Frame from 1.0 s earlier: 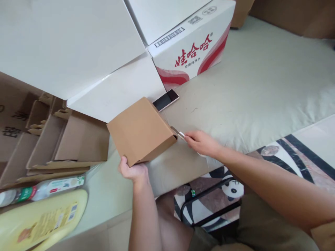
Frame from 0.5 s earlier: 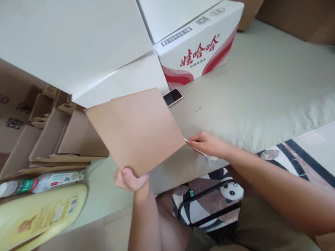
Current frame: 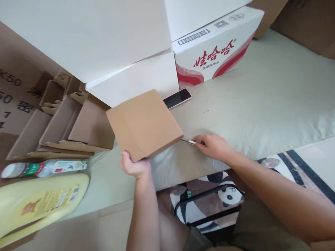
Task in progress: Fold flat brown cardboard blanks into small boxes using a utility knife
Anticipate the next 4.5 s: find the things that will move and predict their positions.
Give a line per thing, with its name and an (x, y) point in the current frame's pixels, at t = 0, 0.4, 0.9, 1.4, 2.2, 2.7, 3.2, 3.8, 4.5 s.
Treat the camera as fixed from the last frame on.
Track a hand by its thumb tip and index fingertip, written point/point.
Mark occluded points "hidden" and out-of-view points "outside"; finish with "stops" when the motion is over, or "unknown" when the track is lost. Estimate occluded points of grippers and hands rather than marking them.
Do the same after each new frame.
brown cardboard box: (144, 125) (153, 129) (159, 129) (159, 129) (160, 128) (160, 127) (160, 128) (159, 127) (157, 125)
white utility knife: (194, 143) (202, 129) (219, 131) stops
left hand: (122, 155)/(131, 154) (123, 150)/(129, 143) (130, 146)/(135, 143) (130, 146)/(135, 143) (131, 146)/(138, 141) (132, 145)/(138, 141) (133, 147)/(138, 148) (130, 146)/(136, 140) (127, 144)/(133, 140)
right hand: (196, 143)/(194, 144) (198, 135)/(194, 125) (190, 152)/(188, 144) (188, 143)/(187, 140) (192, 140)/(187, 135) (191, 134)/(186, 133) (192, 133)/(187, 132) (186, 136)/(188, 129) (188, 144)/(181, 134)

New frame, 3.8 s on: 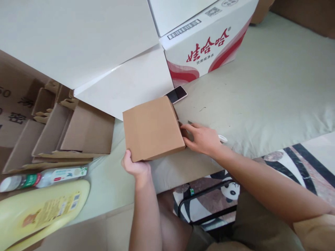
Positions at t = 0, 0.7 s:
right hand: (183, 137)/(185, 130) (184, 147)/(176, 136)

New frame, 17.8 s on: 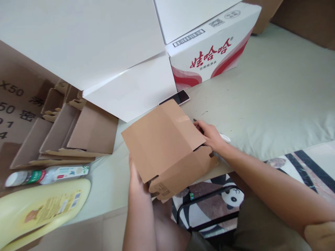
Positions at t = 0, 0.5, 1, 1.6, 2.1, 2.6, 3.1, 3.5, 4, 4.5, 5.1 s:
brown cardboard box: (166, 148) (163, 143) (155, 138) (158, 140) (161, 144) (157, 145) (159, 147) (162, 149) (161, 148) (162, 149) (165, 152)
right hand: (194, 132)/(192, 130) (206, 117)/(200, 121) (195, 130)/(191, 124) (196, 129)/(191, 123) (193, 132)/(187, 121) (188, 139)/(181, 128) (188, 140)/(179, 130) (188, 141)/(181, 131) (190, 135)/(188, 126) (196, 128)/(200, 133) (201, 125)/(209, 135)

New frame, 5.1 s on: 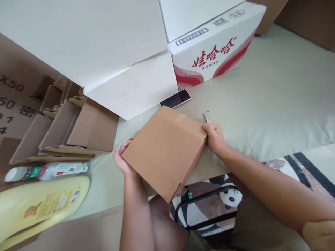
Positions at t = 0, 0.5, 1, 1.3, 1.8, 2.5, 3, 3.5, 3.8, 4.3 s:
brown cardboard box: (165, 151) (182, 156) (203, 165) (201, 148) (165, 121) (174, 128) (154, 123) (154, 114) (159, 114) (159, 115)
white utility knife: (208, 121) (208, 121) (208, 121) (208, 121) (208, 121) (212, 128) (214, 132) (201, 131) (197, 139) (201, 125)
left hand: (117, 147)/(131, 144) (141, 148)/(149, 143) (159, 155)/(164, 147) (158, 153)/(156, 142) (141, 145)/(140, 140) (149, 143)/(143, 141) (139, 141)/(136, 142) (136, 140)/(141, 138) (138, 139)/(145, 137) (140, 140)/(144, 136)

